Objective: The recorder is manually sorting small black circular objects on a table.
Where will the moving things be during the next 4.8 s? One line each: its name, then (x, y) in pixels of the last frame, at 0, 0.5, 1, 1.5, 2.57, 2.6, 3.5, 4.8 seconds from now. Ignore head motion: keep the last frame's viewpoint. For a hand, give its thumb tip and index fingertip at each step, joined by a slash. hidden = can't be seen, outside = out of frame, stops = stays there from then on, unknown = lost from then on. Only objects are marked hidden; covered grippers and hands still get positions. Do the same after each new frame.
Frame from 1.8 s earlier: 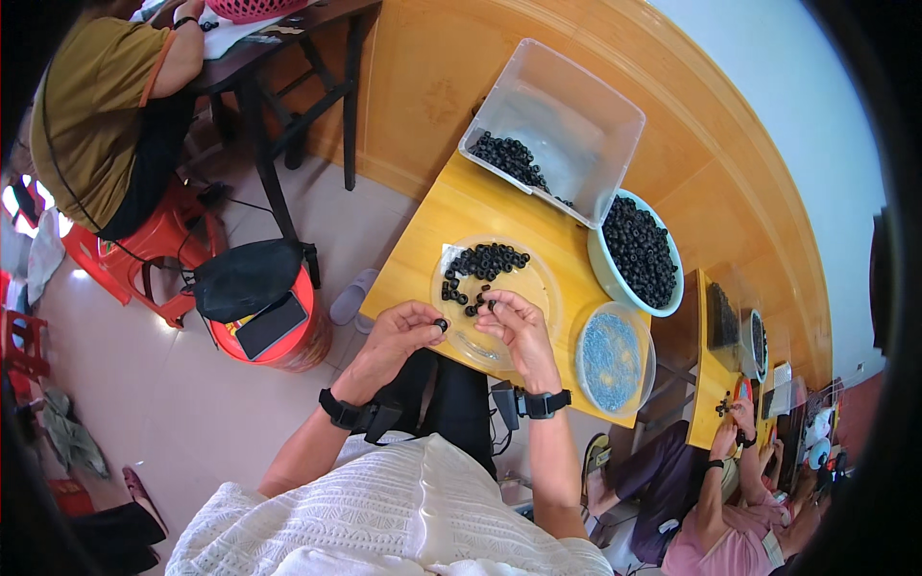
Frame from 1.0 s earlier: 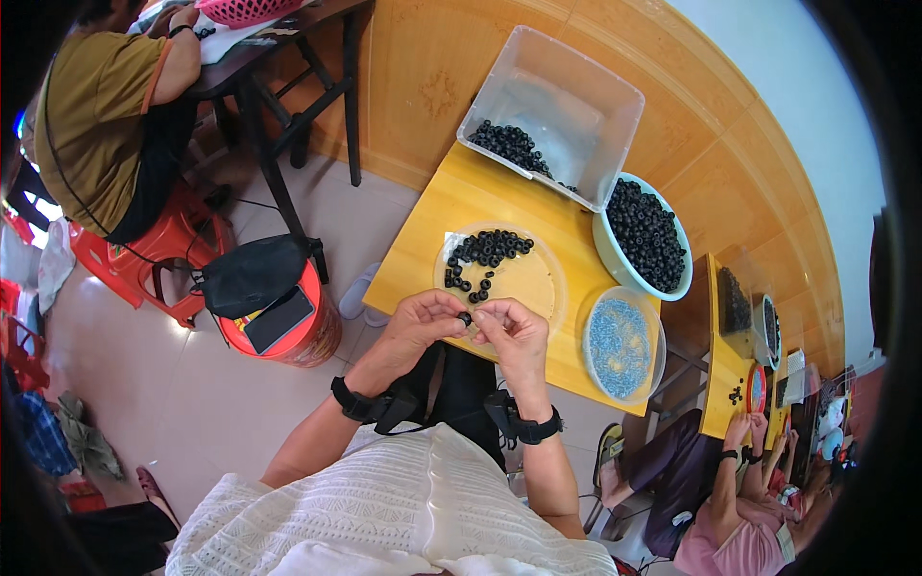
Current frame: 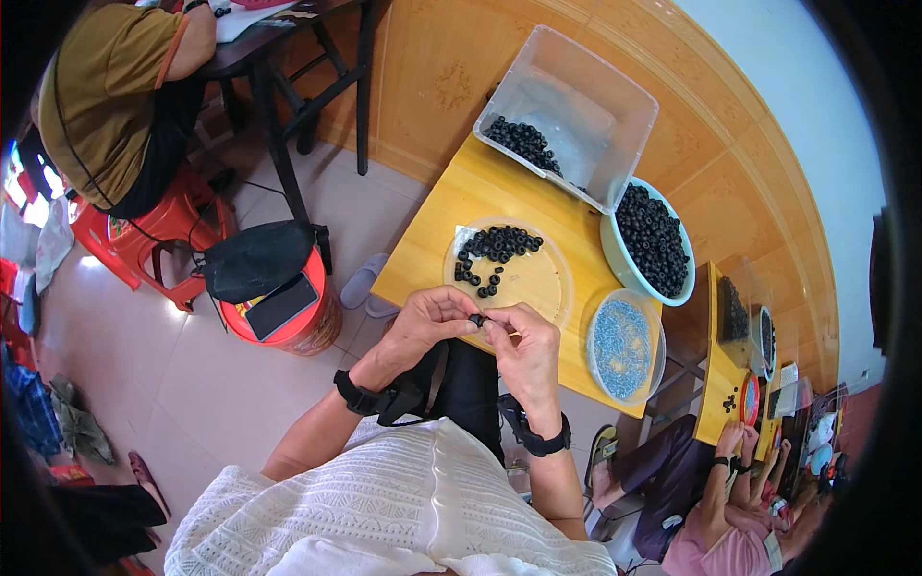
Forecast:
small black plastic wheel: (475, 318) (477, 323) (485, 317) (492, 301) (577, 308) (599, 296) hidden hidden
small black plastic wheel: (483, 320) (485, 323) (491, 317) (495, 304) (580, 307) (603, 295) hidden hidden
left hand: (473, 325)/(474, 311) (477, 330)/(479, 318) (484, 325)/(485, 315) (488, 309)/(488, 300) (502, 328)/(502, 331) (500, 322)/(500, 323) (450, 310)/(457, 308) (457, 320)/(465, 315)
right hand: (493, 323)/(488, 316) (495, 326)/(495, 322) (497, 325)/(495, 319) (488, 316)/(500, 305) (579, 315)/(581, 309) (601, 302)/(602, 295) (504, 264)/(505, 256) (515, 278)/(518, 276)

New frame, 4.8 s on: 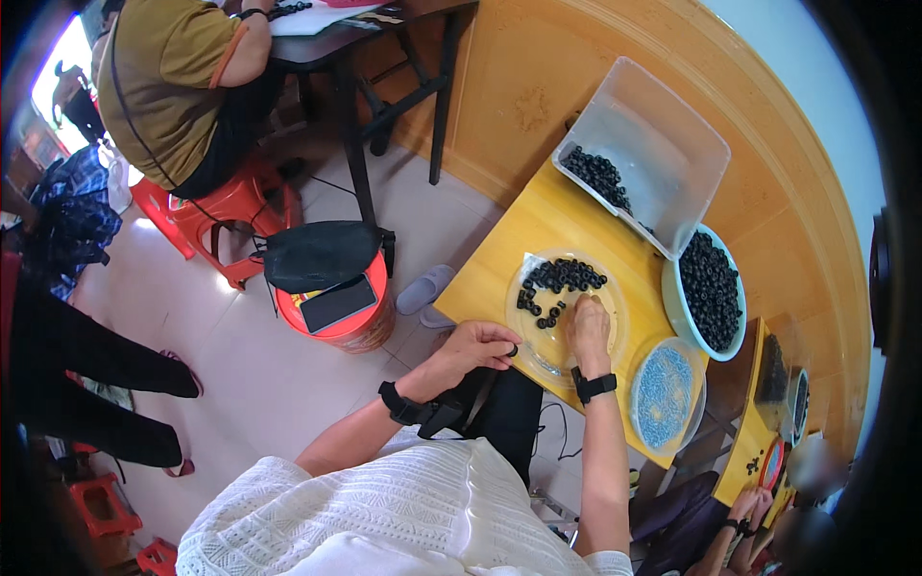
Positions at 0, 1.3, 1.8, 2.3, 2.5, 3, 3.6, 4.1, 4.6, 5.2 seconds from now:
small black plastic wheel: (513, 350) (512, 349) (510, 348) (500, 340) (499, 339) (514, 341) (526, 351) (526, 358) (533, 353) (541, 352)
small black plastic wheel: hidden hidden hidden hidden hidden (566, 344) (538, 356) (533, 360) (540, 353) (544, 352)
left hand: (510, 345)/(518, 342) (505, 344)/(517, 338) (504, 343)/(515, 338) (493, 334)/(504, 332) (490, 332)/(501, 329) (505, 336)/(517, 330) (519, 354)/(526, 343) (525, 361)/(530, 349) (531, 356)/(535, 344) (532, 347)/(537, 341)
right hand: (571, 310)/(574, 309) (519, 353)/(530, 348) (518, 359)/(521, 351) (571, 306)/(567, 296) (567, 303)/(559, 291) (573, 344)/(568, 337) (545, 358)/(545, 349) (540, 361)/(540, 357) (544, 357)/(547, 351) (538, 357)/(550, 351)

